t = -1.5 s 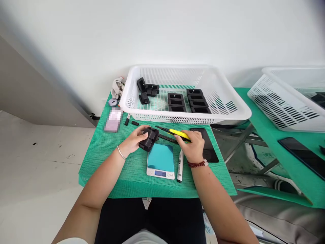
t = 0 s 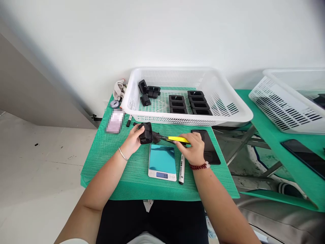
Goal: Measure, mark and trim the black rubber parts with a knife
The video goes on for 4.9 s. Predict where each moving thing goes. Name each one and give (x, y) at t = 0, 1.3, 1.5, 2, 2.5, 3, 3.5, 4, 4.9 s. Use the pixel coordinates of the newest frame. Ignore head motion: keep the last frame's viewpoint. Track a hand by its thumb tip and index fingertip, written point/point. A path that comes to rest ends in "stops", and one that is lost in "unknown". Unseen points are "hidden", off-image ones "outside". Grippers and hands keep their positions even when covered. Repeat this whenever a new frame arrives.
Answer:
black rubber part: (146, 133) (149, 138) (147, 135) (150, 140) (145, 132) stops
left hand: (145, 128)/(145, 127) (149, 133)/(151, 130) (146, 129)/(148, 128) (149, 136)/(152, 132) (142, 126)/(145, 125) (141, 125)/(144, 125) (142, 126)/(144, 126) (141, 125)/(142, 124) (142, 125)/(145, 125)
right hand: (175, 138)/(179, 137) (175, 138)/(178, 137) (171, 142)/(174, 140) (176, 137)/(180, 136) (171, 143)/(174, 141) (171, 142)/(174, 140) (173, 140)/(177, 138) (172, 141)/(176, 139) (171, 141)/(173, 140)

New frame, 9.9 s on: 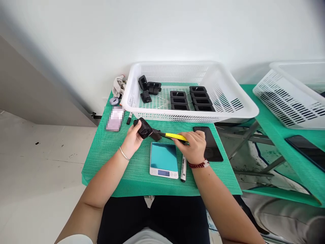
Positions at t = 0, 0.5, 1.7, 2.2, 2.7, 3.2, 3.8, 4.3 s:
black rubber part: (144, 128) (144, 127) (144, 128) (144, 128) (144, 129) (144, 128) (145, 135) (145, 136)
left hand: (140, 121)/(142, 121) (140, 121)/(142, 121) (139, 121)/(142, 121) (140, 121)/(143, 121) (140, 121)/(143, 121) (141, 120)/(145, 123) (145, 125)/(146, 129) (145, 126)/(147, 129)

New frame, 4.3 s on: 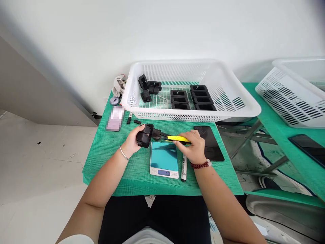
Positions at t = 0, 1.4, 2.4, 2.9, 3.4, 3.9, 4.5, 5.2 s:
black rubber part: (145, 136) (147, 134) (150, 136) (148, 132) (148, 130) stops
yellow utility knife: (175, 138) (172, 141) (181, 134) (182, 133) (182, 132) (179, 133) stops
left hand: (145, 125)/(147, 129) (147, 124)/(149, 127) (152, 136)/(152, 129) (150, 132)/(153, 121) (148, 130)/(147, 125) (143, 124)/(143, 125) stops
right hand: (174, 138)/(178, 136) (171, 141)/(177, 139) (180, 135)/(183, 134) (180, 135)/(184, 134) (180, 134)/(184, 134) (178, 136)/(183, 134) (176, 138)/(180, 136) (176, 137)/(181, 136)

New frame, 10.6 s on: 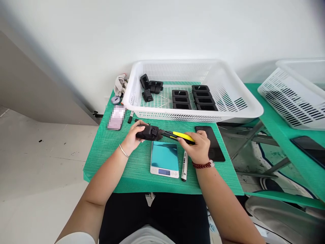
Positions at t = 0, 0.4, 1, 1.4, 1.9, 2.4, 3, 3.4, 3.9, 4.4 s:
left hand: (145, 127)/(146, 127) (145, 127)/(146, 127) (146, 129)/(148, 127) (148, 129)/(145, 125) (144, 124)/(144, 123) (145, 125)/(148, 126) (150, 129)/(153, 133) (148, 126)/(150, 131) (146, 124)/(148, 130) (144, 122)/(147, 127)

